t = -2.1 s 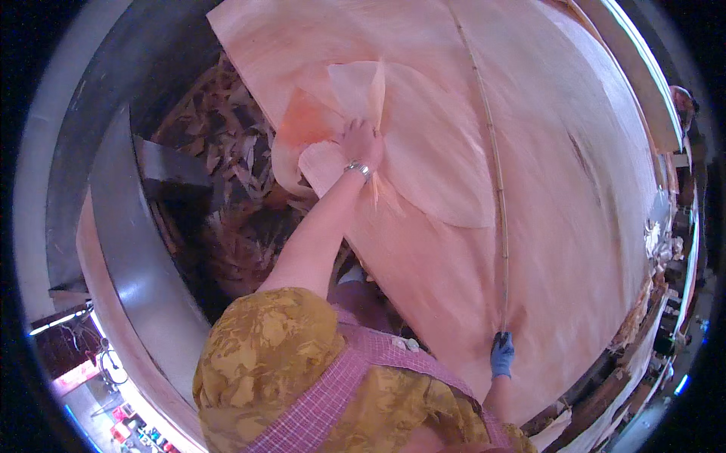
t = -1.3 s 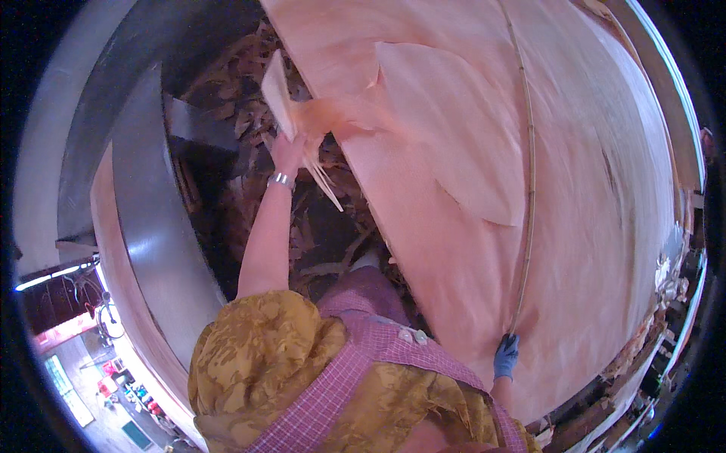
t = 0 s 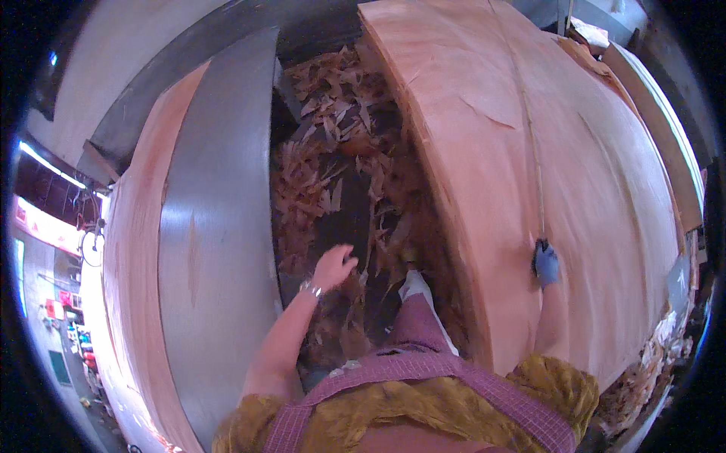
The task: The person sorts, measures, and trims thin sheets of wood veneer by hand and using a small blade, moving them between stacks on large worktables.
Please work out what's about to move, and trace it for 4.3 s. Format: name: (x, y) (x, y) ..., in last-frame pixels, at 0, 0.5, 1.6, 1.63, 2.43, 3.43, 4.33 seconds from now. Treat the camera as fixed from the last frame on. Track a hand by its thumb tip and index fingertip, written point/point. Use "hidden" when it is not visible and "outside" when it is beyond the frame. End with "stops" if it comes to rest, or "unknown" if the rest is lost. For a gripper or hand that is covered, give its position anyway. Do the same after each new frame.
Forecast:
long thin bamboo stick: (531, 125) (535, 155) (538, 140) (542, 142) (552, 125) (559, 147) (543, 161)
small trimming knife: hidden hidden (536, 269) (537, 271) (500, 269) (521, 251) hidden
thin veneer sliver: hidden hidden hidden hidden hidden (502, 109) (349, 321)
left hand: (355, 261)/(350, 250) (414, 80)/(407, 73) (521, 102)/(525, 86) (527, 103)/(532, 87) (567, 117)/(571, 106) (518, 160)/(524, 138) (354, 338)/(349, 341)
right hand: (540, 242)/(541, 246) (536, 281)/(535, 286) (533, 263)/(534, 270) (534, 264)/(535, 271) (496, 269)/(502, 269) (522, 246)/(519, 256) (524, 308)/(519, 320)

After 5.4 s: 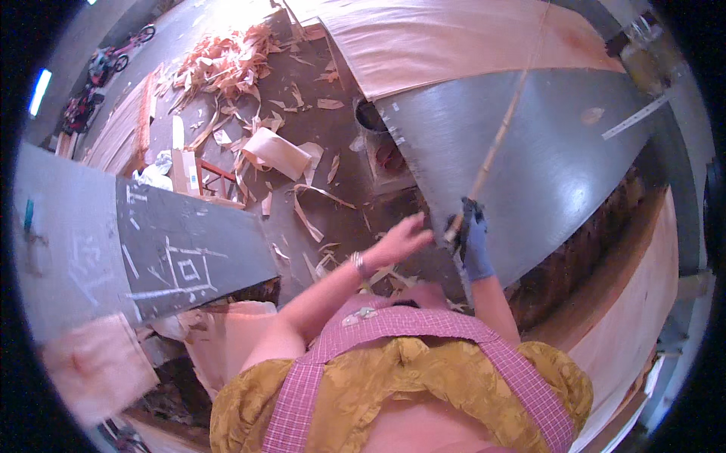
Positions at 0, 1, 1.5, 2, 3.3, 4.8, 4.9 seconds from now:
long thin bamboo stick: (508, 116) (375, 17) outside outside hidden hidden hidden
small trimming knife: (463, 226) (376, 89) (396, 81) (397, 89) (344, 31) hidden hidden
large veneer sheet with a hole: (454, 40) (454, 40) (411, 20) (417, 18) outside (462, 36) (466, 38)
left hand: (425, 236)/(424, 221) (323, 51)/(313, 57) (324, 23)/(316, 29) (328, 18)/(321, 23) (327, 31)/(327, 35) outside outside
right hand: (465, 203)/(460, 201) (369, 87)/(387, 85) (391, 78)/(412, 87) (389, 90)/(393, 96) (336, 24)/(344, 37) (324, 45)/(328, 54) (323, 44)/(325, 51)

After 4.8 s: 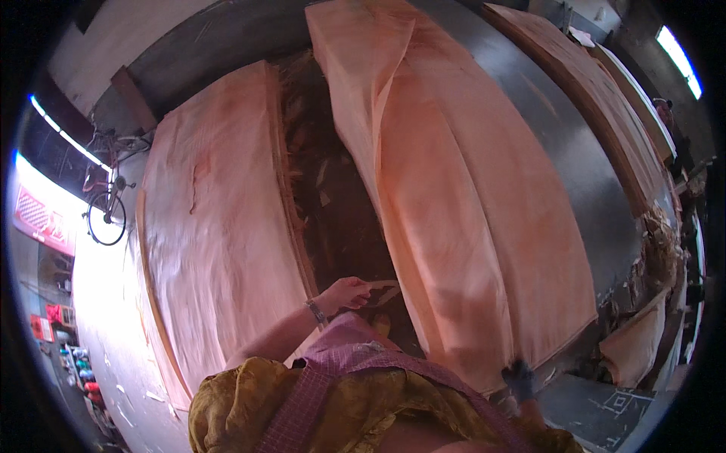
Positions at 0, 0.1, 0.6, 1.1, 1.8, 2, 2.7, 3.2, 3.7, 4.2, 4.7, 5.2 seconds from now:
small trimming knife: hidden hidden hidden (410, 69) (408, 77) (407, 75) (411, 76) (388, 64) (364, 62) (333, 64) (328, 132) (363, 253)
large veneer sheet with a hole: (448, 193) (442, 185) (412, 110) (380, 51) (381, 33) (381, 33) (379, 28) (377, 15) (393, 29) (420, 100) (444, 114) (464, 195)
left hand: (369, 287)/(368, 289) (363, 270)/(364, 274) (331, 118)/(332, 125) (345, 39)/(345, 43) (409, 19)/(418, 18) (411, 24)/(419, 24) (405, 16)/(408, 16) (368, 6)/(375, 4) (358, 14)/(364, 13) (349, 17)/(358, 16) (402, 83)/(418, 82) (394, 131)/(413, 132)
right hand: (503, 373)/(514, 366) (503, 375)/(517, 369) (494, 277)/(507, 281) (406, 68)/(421, 69) (401, 77)/(418, 75) (400, 77)/(418, 73) (404, 78)/(420, 74) (388, 64)/(395, 62) (365, 65)/(373, 61) (332, 68)/(346, 67) (323, 134)/(336, 140) (358, 256)/(370, 265)

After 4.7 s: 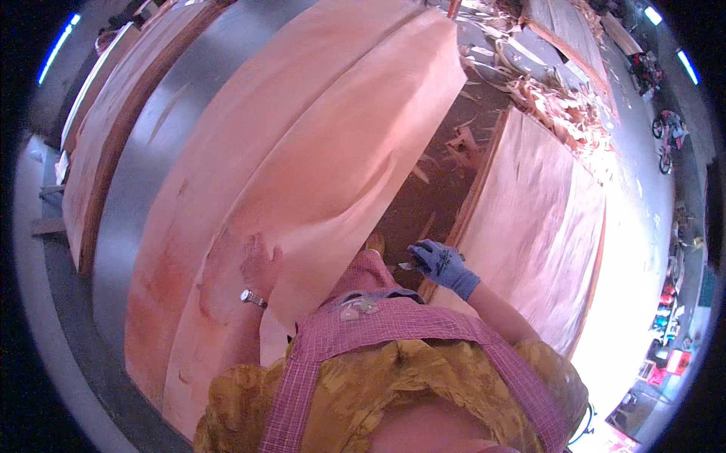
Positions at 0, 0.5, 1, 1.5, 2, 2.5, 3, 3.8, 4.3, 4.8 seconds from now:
small trimming knife: (410, 265) (473, 137) (436, 25) (438, 30) (426, 24) outside outside (266, 2) (278, 4) (289, 1)
large veneer sheet with a hole: (289, 170) (327, 143) (382, 65) (391, 67) (390, 48) (400, 25) (360, 1) (294, 49) (296, 43) (299, 34)
left hand: (273, 254)/(258, 236) (326, 232)/(310, 214) (438, 108)/(433, 121) (443, 62)/(443, 69) (468, 45)/(470, 50) (458, 11)/(455, 16) (459, 18)/(446, 21) (407, 41)/(404, 40) (412, 38)/(410, 38) (425, 39)/(421, 34)
right hand: (417, 267)/(412, 247) (478, 138)/(474, 128) (436, 26)/(427, 17) (440, 29)/(432, 28) (435, 25)/(432, 28) outside outside (270, 3)/(269, 8) (280, 6)/(281, 6) (291, 2)/(291, 2)

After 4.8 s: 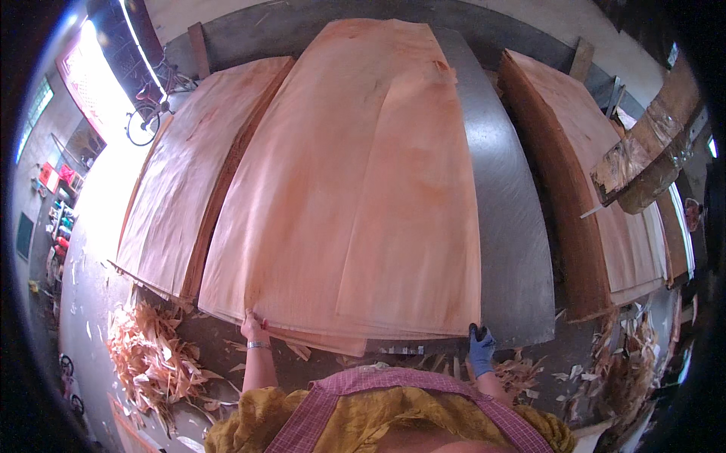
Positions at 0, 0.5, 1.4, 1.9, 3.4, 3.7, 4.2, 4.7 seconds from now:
long thin bamboo stick: hidden (472, 341) hidden hidden (409, 191) (435, 223) (474, 276) (474, 276)
small trimming knife: (480, 331) (477, 353) (480, 323) (515, 340) (430, 328) (448, 357) (481, 435) outside
large veneer sheet with a hole: (357, 181) (350, 188) (353, 178) (377, 185) (384, 187) (409, 200) stops
left hand: (247, 304)/(252, 312) (238, 302)/(244, 309) (276, 304)/(279, 311) (272, 304)/(275, 312) (264, 316)/(269, 320) (278, 335)/(280, 335) (490, 327)/(486, 320) (677, 270)/(683, 241)
right hand: (472, 325)/(477, 333) (469, 350)/(475, 352) (466, 322)/(463, 326) (506, 337)/(507, 340) (422, 327)/(430, 327) (444, 361)/(451, 353) (480, 433)/(478, 434) outside

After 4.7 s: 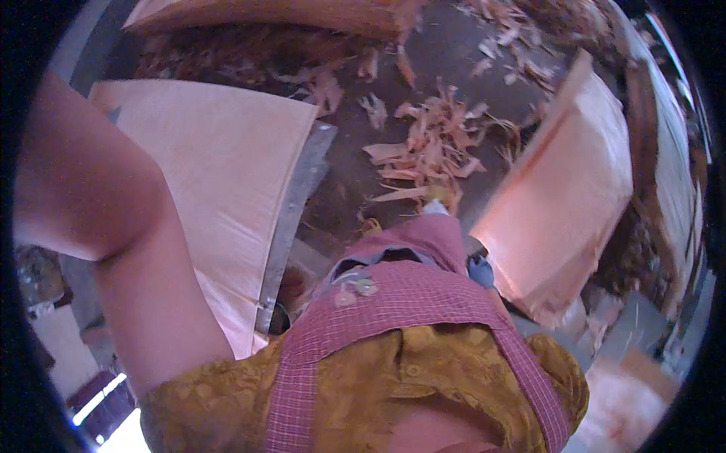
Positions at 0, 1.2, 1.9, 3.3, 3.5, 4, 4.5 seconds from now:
small trimming knife: (478, 257) (523, 159) (536, 207) (586, 185) (567, 182) (602, 202) (626, 127)
medium veneer piece: (561, 198) (561, 198) (561, 198) (561, 198) (615, 140) (612, 141) (580, 36)
right hand: (470, 260)/(472, 260) (519, 155)/(518, 161) (534, 203)/(529, 210) (573, 171)/(589, 184) (563, 178)/(570, 180) (595, 191)/(599, 197) (615, 122)/(621, 111)

